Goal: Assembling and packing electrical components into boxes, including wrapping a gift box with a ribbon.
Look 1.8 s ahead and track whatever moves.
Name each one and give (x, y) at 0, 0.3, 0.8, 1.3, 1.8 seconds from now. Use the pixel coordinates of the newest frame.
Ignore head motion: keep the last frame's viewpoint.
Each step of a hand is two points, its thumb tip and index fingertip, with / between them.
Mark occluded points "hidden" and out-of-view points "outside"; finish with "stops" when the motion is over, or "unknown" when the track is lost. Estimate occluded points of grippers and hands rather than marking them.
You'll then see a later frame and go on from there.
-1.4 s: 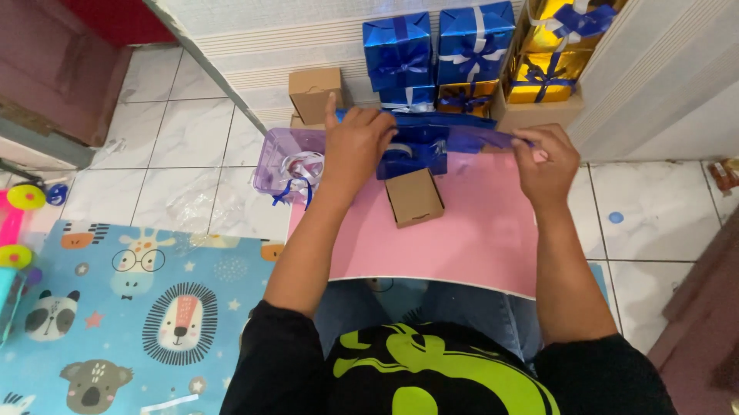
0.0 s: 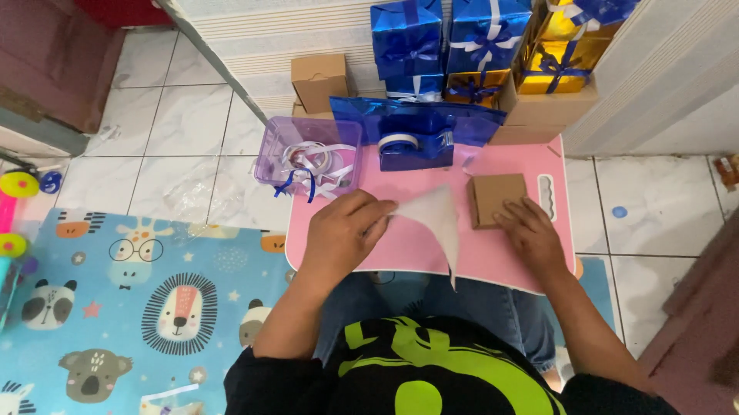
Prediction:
small brown cardboard box: (498, 199) (539, 186) (536, 178) (518, 171) (543, 173)
blue wrapping sheet with white back: (434, 219) (453, 208) (428, 226) stops
left hand: (384, 212)/(396, 207) (412, 230)/(419, 227) (409, 259)/(407, 237) (428, 226)/(426, 213) (428, 223)/(428, 205)
right hand: (506, 225)/(495, 217) (532, 225)/(527, 211) (546, 201)/(539, 191) (509, 158)/(502, 147) (484, 128)/(483, 132)

